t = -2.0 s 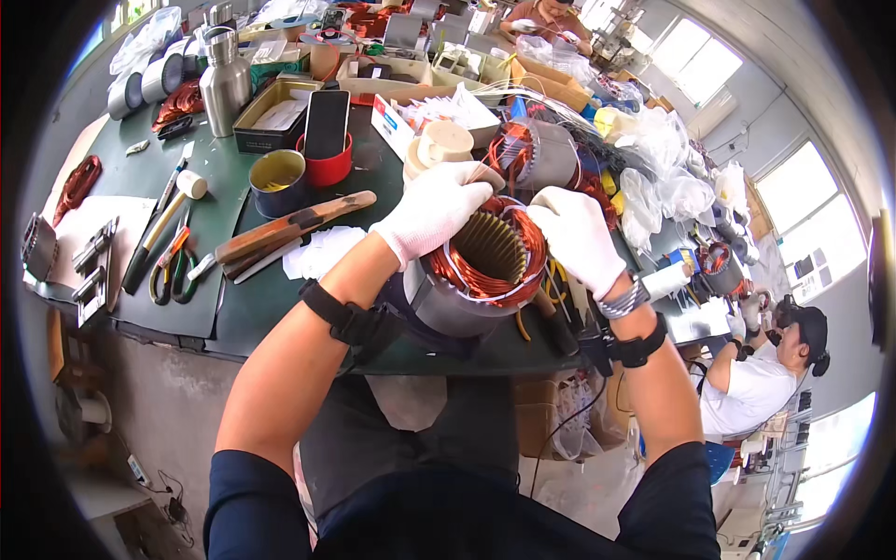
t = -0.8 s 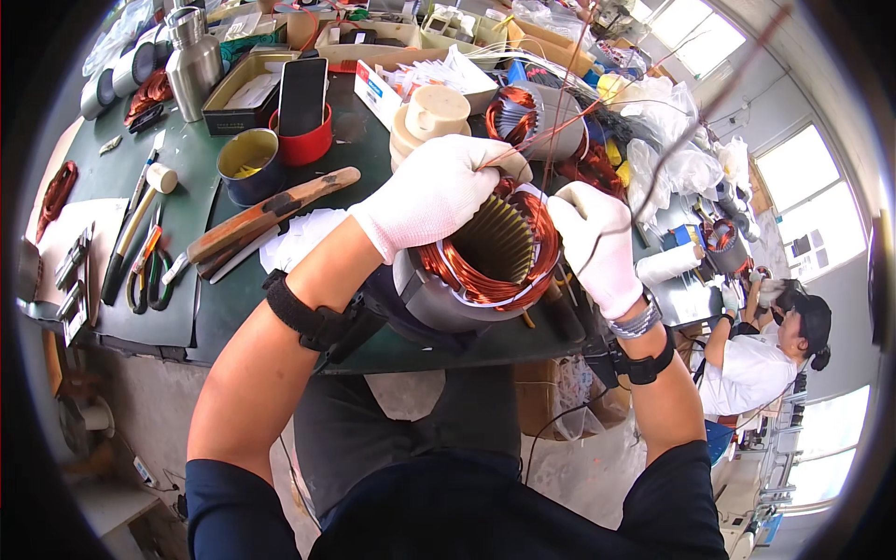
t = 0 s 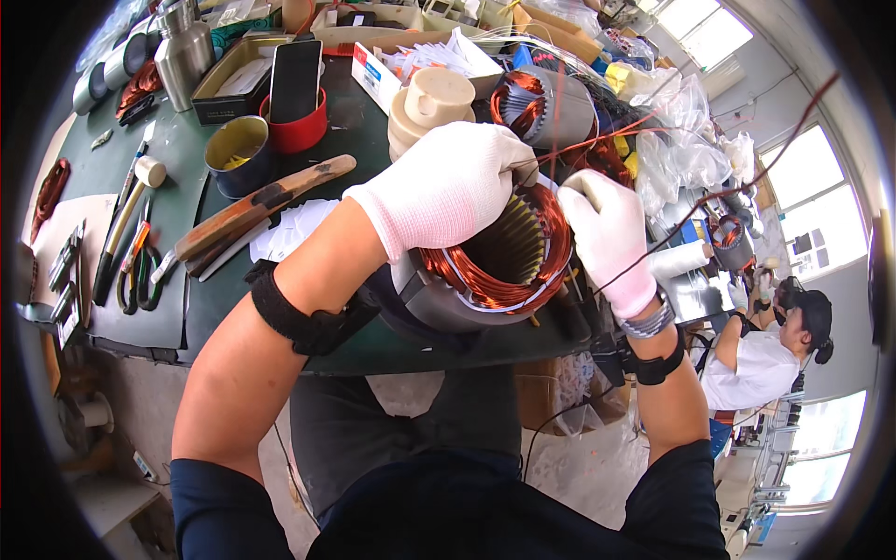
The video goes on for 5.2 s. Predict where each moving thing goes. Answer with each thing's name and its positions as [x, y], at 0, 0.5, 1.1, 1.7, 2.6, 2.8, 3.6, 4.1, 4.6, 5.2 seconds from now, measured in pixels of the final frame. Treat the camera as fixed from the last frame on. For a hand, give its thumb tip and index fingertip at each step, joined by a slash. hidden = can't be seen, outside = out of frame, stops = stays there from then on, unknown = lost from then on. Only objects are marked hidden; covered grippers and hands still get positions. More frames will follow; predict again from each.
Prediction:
white insulation paper strip: [547, 185] [528, 173] [545, 180] [555, 181] [553, 182] [549, 180] [553, 187] [554, 184] [552, 188] hidden
left hand: [495, 171]/[517, 176] [495, 156]/[517, 156] [508, 166]/[527, 166] [511, 167]/[524, 167] [511, 171]/[524, 170] [510, 171]/[522, 168] [512, 175]/[527, 172] [511, 177]/[529, 170] stops
right hand: [566, 192]/[567, 203] [540, 182]/[539, 165] [573, 212]/[561, 192] [574, 185]/[560, 215] [570, 194]/[567, 205] [565, 191]/[567, 189] [566, 192]/[562, 207] [569, 194]/[561, 204] [561, 204]/[560, 209] [552, 208]/[562, 209]

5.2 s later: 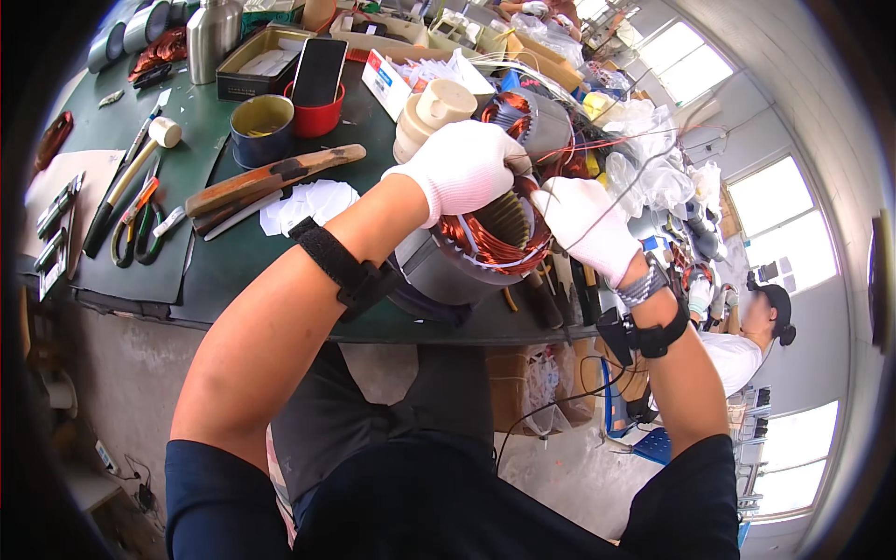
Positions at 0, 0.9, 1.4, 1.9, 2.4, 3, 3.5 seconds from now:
grey stator with copper windings: [476, 244] [469, 231] [475, 220] stops
white insulation paper strip: hidden hidden hidden hidden hidden [382, 271] [514, 318]
left hand: [502, 174]/[521, 171] [483, 162]/[504, 156] [457, 93]/[451, 88] [285, 208]/[287, 191] [322, 221]/[318, 206] [344, 260]/[343, 262] [431, 258]/[434, 257]
right hand: [536, 200]/[543, 203] [522, 183]/[529, 183] [558, 235]/[549, 224] [500, 290]/[501, 289] [498, 292]/[500, 287] [498, 337]/[512, 316] [532, 329]/[536, 320]

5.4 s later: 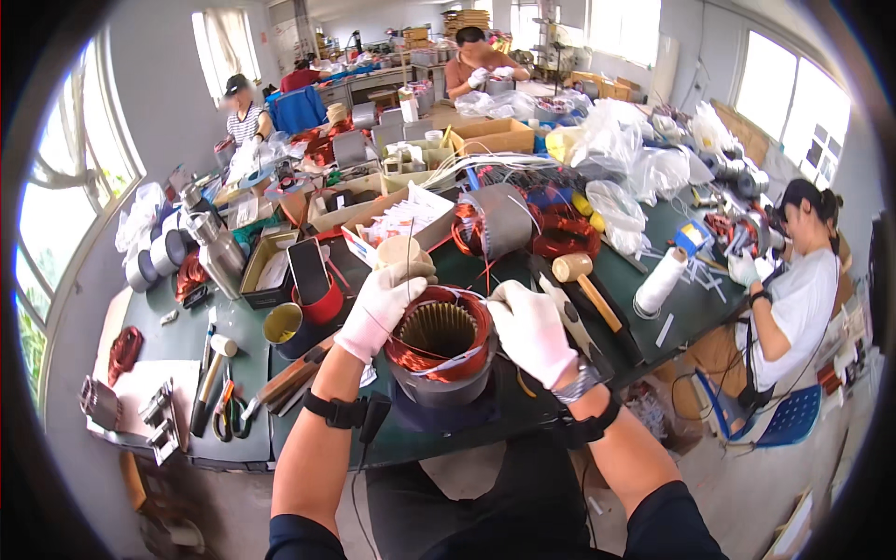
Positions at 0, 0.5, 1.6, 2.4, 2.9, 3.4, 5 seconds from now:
grey stator with copper windings: [440, 346] [443, 346] [454, 344] [457, 346] [458, 345] [462, 345] [438, 347]
left hand: [422, 280]/[429, 267] [425, 285]/[435, 276] [427, 283]/[439, 275] [426, 280]/[441, 273] [426, 279]/[438, 272] [420, 278]/[434, 270] [239, 278]/[252, 254]
right hand: [492, 301]/[499, 303] [482, 293]/[491, 298] [488, 291]/[493, 298] [487, 291]/[501, 310] [483, 288]/[504, 307] [498, 303]/[495, 298] [530, 334]/[530, 332]

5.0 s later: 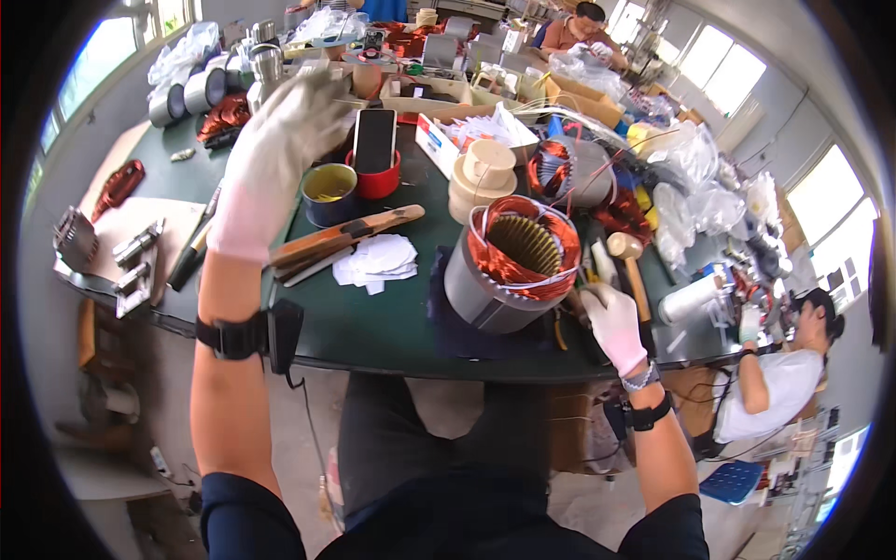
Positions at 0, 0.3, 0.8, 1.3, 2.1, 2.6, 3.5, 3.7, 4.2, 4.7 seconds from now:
white insulation paper strip: hidden hidden hidden [491, 336] [481, 375] [488, 380] [507, 404] [509, 402] [506, 383] [486, 342]
left hand: [344, 94]/[363, 80] [370, 270]/[368, 249] [373, 255]/[365, 256] [452, 331]/[455, 326] [490, 373]/[491, 372] [485, 379]/[485, 371] [510, 390]/[509, 393] [516, 386]/[509, 394] [513, 382]/[510, 377] [475, 351]/[487, 343]
right hand: [587, 288]/[584, 287] [552, 325]/[554, 326] [552, 325]/[554, 326] [534, 357]/[532, 331] [513, 387]/[515, 375] [529, 379]/[527, 359] [520, 402]/[527, 399] [522, 398]/[528, 395] [527, 389]/[531, 384] [526, 367]/[524, 357]

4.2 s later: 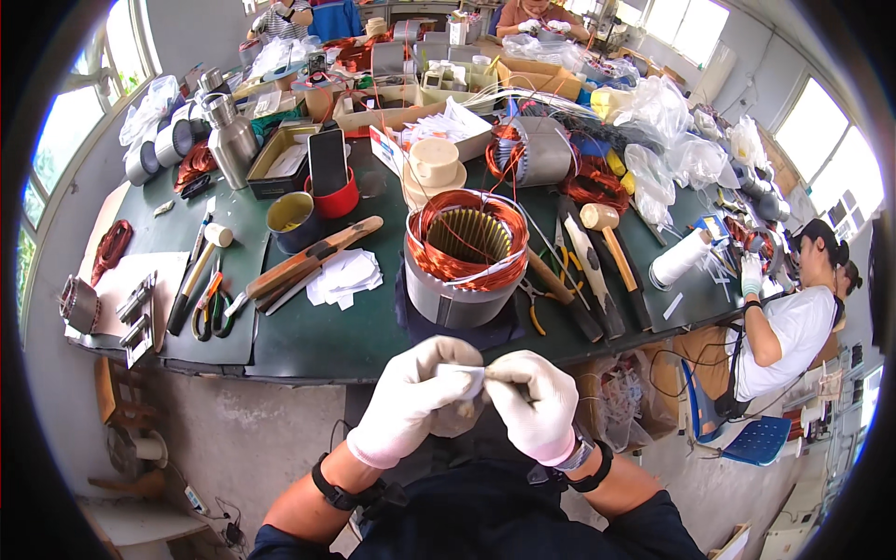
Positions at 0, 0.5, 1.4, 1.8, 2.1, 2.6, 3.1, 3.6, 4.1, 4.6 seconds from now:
white insulation paper strip: [463, 379] [442, 341] [442, 292] [412, 267] [397, 269] [395, 248] hidden hidden hidden hidden
left hand: [466, 378]/[469, 372] [433, 350]/[443, 341] [438, 279]/[438, 285] [407, 245]/[411, 255] [403, 219]/[404, 226] [411, 210]/[407, 222] [413, 206]/[405, 219] [409, 206]/[405, 216] [417, 199]/[410, 208] [421, 204]/[411, 214]
right hand: [488, 383]/[488, 377] [489, 360]/[486, 350] [497, 316]/[503, 293] [540, 264]/[543, 264] [494, 193]/[500, 176] [474, 207]/[465, 190] stops

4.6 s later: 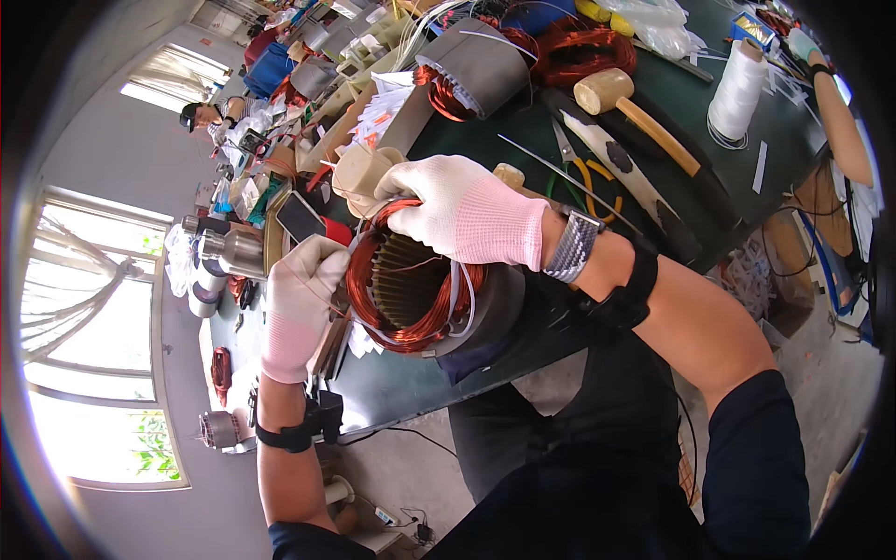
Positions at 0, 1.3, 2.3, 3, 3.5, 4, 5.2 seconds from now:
left hand: [346, 255]/[351, 264] [338, 257]/[340, 275] [342, 255]/[344, 278] [338, 244]/[336, 274] [337, 256]/[352, 267] [333, 247]/[331, 280] [348, 260]/[354, 254]
right hand: [395, 213]/[395, 200] [389, 217]/[401, 210] [390, 217]/[400, 207] [396, 216]/[406, 214] [390, 219]/[401, 216] [394, 217]/[402, 210] [409, 225]/[362, 220]

